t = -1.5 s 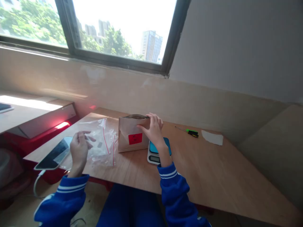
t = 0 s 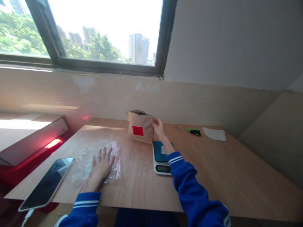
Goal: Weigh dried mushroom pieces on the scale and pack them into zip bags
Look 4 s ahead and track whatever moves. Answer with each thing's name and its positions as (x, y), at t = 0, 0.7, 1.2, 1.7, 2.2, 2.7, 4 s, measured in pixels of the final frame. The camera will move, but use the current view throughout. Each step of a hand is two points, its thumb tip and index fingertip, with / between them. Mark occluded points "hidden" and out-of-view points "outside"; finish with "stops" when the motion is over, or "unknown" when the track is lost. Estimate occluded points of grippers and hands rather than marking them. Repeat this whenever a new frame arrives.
kraft paper pouch with red label: (141, 127) (132, 145) (135, 141) stops
pile of clear zip bags: (98, 163) (92, 170) (96, 164) stops
left hand: (111, 158)/(111, 149) (104, 164)/(101, 158) (105, 165)/(103, 157) (107, 164)/(105, 157) (104, 162)/(102, 157) (133, 161)/(127, 158) (135, 155)/(127, 151)
right hand: (151, 119)/(152, 119) (146, 152)/(142, 141) (151, 149)/(144, 143) (196, 170)/(193, 169) (194, 172)/(191, 172) (192, 173)/(187, 172) (177, 171)/(170, 167)

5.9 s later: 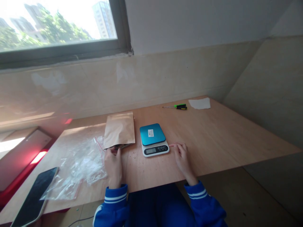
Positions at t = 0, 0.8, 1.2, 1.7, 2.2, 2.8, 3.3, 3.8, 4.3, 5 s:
small bunch of dried mushroom pieces: hidden hidden hidden hidden hidden (118, 146) (151, 127) (154, 135) (151, 132) (149, 132)
left hand: (119, 148)/(117, 150) (121, 145)/(116, 144) (121, 147)/(119, 148) (114, 147)/(111, 143) (113, 143)/(116, 140) (107, 144)/(110, 140) (108, 145)/(111, 142) stops
right hand: (175, 145)/(170, 147) (175, 145)/(170, 148) (173, 145)/(168, 148) (122, 149)/(122, 144) (119, 147)/(123, 138) (122, 151)/(120, 141) (149, 131)/(150, 124) (154, 138)/(158, 127) (151, 135)/(153, 133) (124, 151)/(117, 149)

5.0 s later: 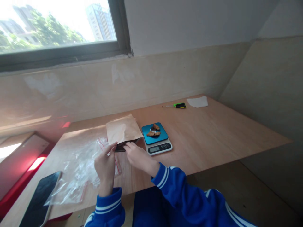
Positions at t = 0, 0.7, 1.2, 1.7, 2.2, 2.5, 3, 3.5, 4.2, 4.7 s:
tan dried mushroom slice: hidden hidden hidden (125, 148) (148, 134) (150, 137) stops
dark dried mushroom piece with tan underside: hidden hidden hidden hidden (128, 151) (128, 151) (128, 151) (142, 145) (162, 136) (162, 136)
left hand: (114, 147)/(115, 143) (112, 149)/(113, 144) (113, 148)/(113, 144) (111, 148)/(111, 144) (111, 149)/(111, 144) (111, 149)/(111, 145) (111, 150)/(112, 146) stops
right hand: (129, 151)/(122, 149) (125, 153)/(123, 145) (123, 147)/(122, 144) (128, 149)/(123, 148) (152, 136)/(149, 134) (157, 139)/(149, 137) (130, 158)/(122, 154) (149, 140)/(145, 138) (146, 145)/(139, 145) (123, 152)/(119, 149)

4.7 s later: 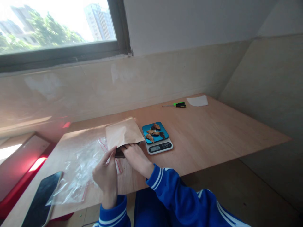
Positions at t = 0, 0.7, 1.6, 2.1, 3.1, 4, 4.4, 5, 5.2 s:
dark dried mushroom piece with tan underside: (162, 135) (162, 135) hidden hidden (163, 135) (136, 158) (128, 171) hidden hidden
curled dried mushroom piece: hidden (121, 150) (145, 121) (144, 128) stops
right hand: (124, 151)/(120, 148) (124, 153)/(123, 151) (147, 120)/(146, 123) (147, 125)/(146, 126) (162, 139)/(161, 132) (138, 153)/(137, 156) (129, 167)/(127, 168) (129, 150)/(128, 150) (132, 150)/(130, 149)

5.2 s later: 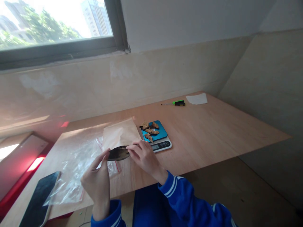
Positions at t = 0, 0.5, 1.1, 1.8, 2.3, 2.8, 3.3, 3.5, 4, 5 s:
clear zip bag with red seal: hidden hidden hidden hidden hidden hidden hidden hidden (99, 156) (98, 148)
tan dried mushroom slice: (149, 137) (149, 136) (120, 157) hidden hidden hidden hidden hidden hidden hidden
small dark dried mushroom piece: hidden hidden hidden hidden hidden hidden (134, 152) (162, 132) (160, 135) (160, 135)
left hand: (106, 154)/(105, 150) (108, 155)/(107, 151) (108, 156)/(108, 152) (109, 157)/(109, 152) (110, 157)/(110, 153) (112, 157)/(112, 153) (112, 157)/(111, 153) (114, 157)/(114, 153) (110, 161)/(109, 156) (94, 151)/(93, 147)
right hand: (130, 150)/(127, 148) (152, 137)/(152, 137) (128, 161)/(126, 163) (126, 158)/(121, 153) (133, 153)/(133, 153) (137, 153)/(136, 150) (140, 153)/(139, 153) (164, 134)/(162, 133) (167, 136)/(166, 133) (169, 140)/(164, 138)

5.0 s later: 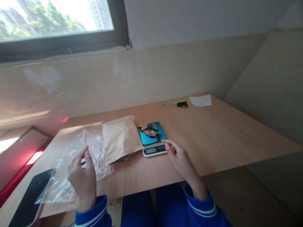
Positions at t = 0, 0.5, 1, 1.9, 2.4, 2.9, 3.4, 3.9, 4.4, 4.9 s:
kraft paper pouch with red label: (122, 139) (122, 139) (122, 139) (120, 137) (117, 138) (115, 139) (116, 138) stops
clear zip bag with red seal: (91, 149) (122, 157) (97, 158) hidden hidden hidden hidden hidden hidden hidden
dark dried mushroom cap: (154, 127) (154, 127) (154, 127) (152, 121) (125, 140) hidden hidden hidden hidden hidden
small tan dried mushroom piece: hidden hidden hidden hidden hidden hidden (120, 150) (152, 117) (152, 123) (155, 126)
left hand: (87, 152)/(87, 147) (126, 168)/(127, 163) (87, 167)/(84, 163) (116, 151)/(118, 146) (114, 142)/(118, 137) (115, 141)/(119, 137) (113, 141)/(117, 137) (113, 141)/(115, 137) (114, 142)/(117, 138) (114, 143)/(117, 139)
right hand: (167, 145)/(162, 142) (139, 156)/(135, 162) (152, 151)/(148, 150) (153, 125)/(156, 111) (129, 143)/(124, 143) (123, 147)/(118, 144) (125, 146)/(122, 147) (157, 114)/(156, 114) (152, 123)/(148, 123) (118, 162)/(115, 164)

